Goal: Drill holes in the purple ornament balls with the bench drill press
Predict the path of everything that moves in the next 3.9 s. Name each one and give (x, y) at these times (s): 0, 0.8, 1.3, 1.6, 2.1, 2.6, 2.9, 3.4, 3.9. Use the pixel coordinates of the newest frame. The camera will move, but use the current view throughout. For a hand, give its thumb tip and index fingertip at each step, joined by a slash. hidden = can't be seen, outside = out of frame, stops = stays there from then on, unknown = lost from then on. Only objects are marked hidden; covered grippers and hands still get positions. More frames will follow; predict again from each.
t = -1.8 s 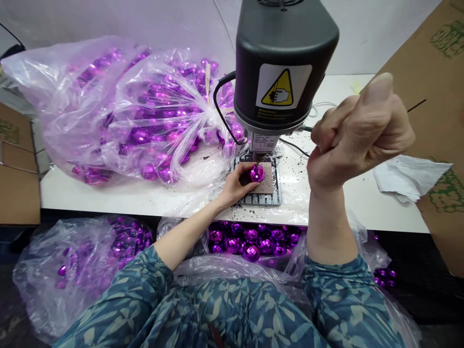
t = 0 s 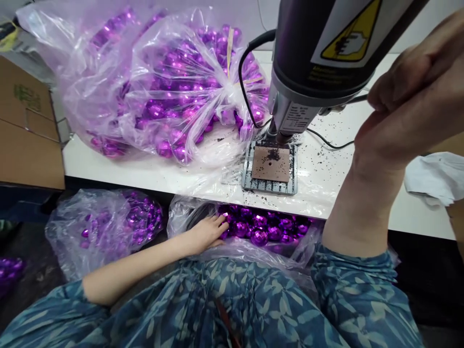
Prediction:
drill press feed lever: (360, 98) (372, 88) (374, 93) (375, 94) (378, 95) (384, 85) (377, 86) (384, 84) (360, 108)
purple faceted ornament ball: (225, 229) (215, 231) stops
purple faceted ornament ball: hidden (211, 113) (252, 148) (267, 152) (274, 154) (272, 154) (274, 154) (278, 159) (278, 158)
left hand: (224, 240)/(228, 231) (224, 128)/(223, 121) (248, 144)/(248, 138) (267, 157)/(260, 144) (273, 163)/(266, 149) (272, 160)/(264, 147) (273, 163)/(266, 150) (278, 170)/(274, 152) (278, 170)/(273, 152)

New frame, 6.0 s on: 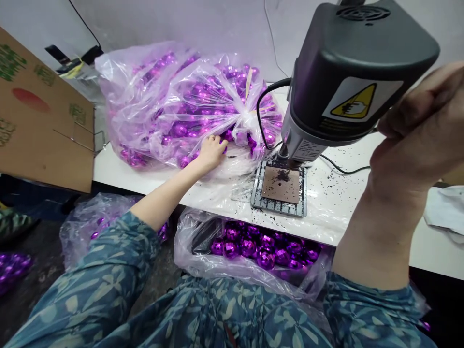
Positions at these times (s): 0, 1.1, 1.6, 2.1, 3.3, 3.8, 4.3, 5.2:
drill press feed lever: (374, 130) (380, 136) (379, 143) (362, 153) hidden (366, 145) (372, 139) (377, 144)
purple faceted ornament ball: (221, 145) (280, 179) (284, 182) (284, 182) (263, 252) (252, 265) stops
left hand: (226, 154)/(229, 146) (283, 186)/(280, 170) (287, 190)/(284, 173) (288, 190)/(284, 174) (265, 266)/(266, 244) (252, 213)/(258, 208) (235, 135)/(237, 128) (272, 188)/(268, 169)

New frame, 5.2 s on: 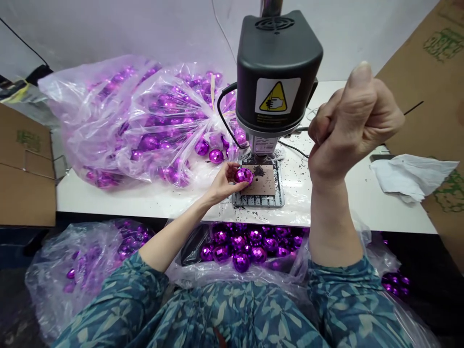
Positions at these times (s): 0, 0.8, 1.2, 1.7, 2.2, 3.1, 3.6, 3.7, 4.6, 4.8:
drill press feed lever: (303, 129) (310, 129) (309, 131) (305, 135) (302, 141) (306, 136) (303, 125) (305, 125) (309, 126) (311, 124)
purple faceted ornament ball: (244, 176) (255, 177) (259, 175) (259, 175) (259, 176) (284, 261) hidden hidden hidden hidden
purple faceted ornament ball: (216, 157) (216, 157) (216, 157) (216, 157) (216, 157) (216, 157) (216, 154) (220, 150) (247, 173) (253, 172)
left hand: (248, 183)/(242, 166) (260, 184)/(256, 169) (265, 183)/(261, 168) (265, 184)/(258, 169) (265, 184)/(254, 170) (279, 266)/(295, 261) (216, 157)/(218, 152) (221, 155)/(221, 149) (246, 173)/(243, 164) (254, 176)/(248, 164)
right hand: (366, 71)/(330, 127) (372, 72)/(336, 130) (368, 73)/(338, 131) (344, 127)/(325, 164) (322, 155)/(321, 178) (368, 59)/(346, 105) (380, 37)/(326, 110) (391, 38)/(326, 112) (396, 37)/(336, 115) (405, 28)/(338, 115)

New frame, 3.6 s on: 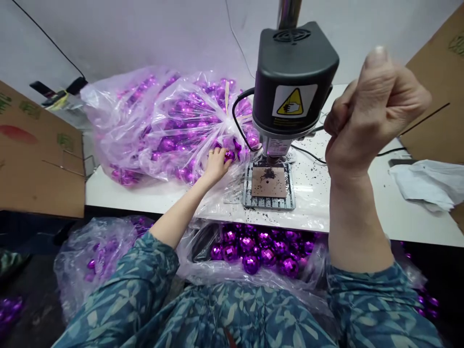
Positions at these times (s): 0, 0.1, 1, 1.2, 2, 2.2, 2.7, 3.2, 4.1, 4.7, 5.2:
drill press feed lever: (319, 129) (320, 128) (325, 129) (327, 127) (326, 129) (326, 129) (321, 137) (317, 142) (318, 136) (320, 130) (320, 131)
purple faceted ornament ball: (228, 157) (232, 153) (259, 174) (265, 174) (271, 178) (273, 178) (272, 177) (272, 177) (298, 251) hidden hidden
purple faceted ornament ball: (217, 158) (217, 158) (217, 158) (217, 158) (217, 158) (217, 158) (217, 158) (217, 158) (217, 158) (214, 150) (233, 158)
left hand: (228, 159)/(230, 155) (233, 158)/(233, 152) (257, 175)/(254, 166) (265, 178)/(259, 167) (274, 184)/(266, 171) (276, 186)/(267, 171) (276, 186)/(267, 171) (275, 186)/(267, 171) (302, 267)/(310, 260) (219, 159)/(221, 153) (228, 153)/(230, 150)
right hand: (397, 47)/(342, 113) (407, 49)/(342, 116) (412, 49)/(352, 119) (420, 40)/(354, 119) (405, 54)/(352, 123) (408, 51)/(353, 120) (367, 121)/(339, 162) (338, 156)/(336, 181) (377, 70)/(349, 115) (383, 58)/(345, 123) (383, 61)/(351, 123)

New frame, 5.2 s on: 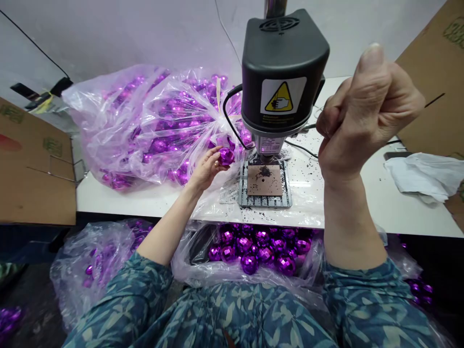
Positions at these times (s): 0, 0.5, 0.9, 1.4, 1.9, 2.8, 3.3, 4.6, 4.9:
drill press feed lever: (311, 127) (316, 130) (315, 129) (315, 127) (313, 129) (309, 139) (310, 136) (312, 120) (312, 121)
purple faceted ornament ball: (226, 157) (259, 175) (258, 175) (263, 176) (266, 177) (266, 176) (266, 177) hidden hidden
left hand: (221, 152)/(224, 148) (260, 180)/(254, 167) (261, 182)/(254, 167) (266, 183)/(260, 168) (269, 184)/(261, 169) (270, 184)/(261, 170) (270, 183)/(260, 170) (223, 141)/(225, 136) (218, 146)/(220, 147)
right hand: (374, 47)/(343, 117) (380, 57)/(344, 121) (379, 50)/(341, 112) (376, 39)/(352, 98) (383, 52)/(338, 115) (332, 153)/(329, 176) (357, 108)/(327, 149) (378, 42)/(335, 115) (379, 45)/(336, 116)

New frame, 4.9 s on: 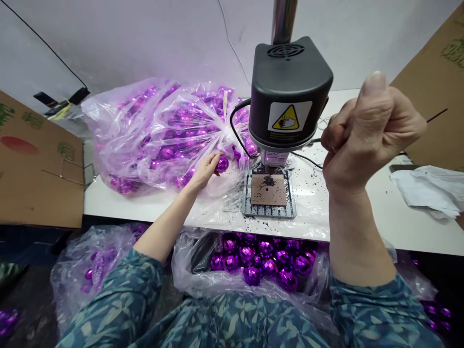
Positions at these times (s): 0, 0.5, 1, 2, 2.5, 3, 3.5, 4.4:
drill press feed lever: (317, 140) (318, 145) (321, 147) (315, 151) (315, 156) (321, 152) (317, 154) (317, 141)
purple faceted ornament ball: (221, 163) (252, 182) (264, 184) (269, 186) (268, 186) (266, 188) (302, 282) hidden
left hand: (223, 155)/(225, 156) (252, 183)/(250, 174) (267, 191)/(262, 176) (271, 195)/(267, 178) (272, 195)/(267, 179) (269, 197)/(262, 183) (303, 307)/(316, 290) (235, 157)/(239, 147)
right hand: (379, 78)/(339, 136) (386, 85)/(344, 139) (384, 86)/(347, 141) (351, 154)/(337, 180) (329, 173)/(330, 193) (407, 118)/(339, 146) (384, 90)/(342, 138) (375, 94)/(338, 152)

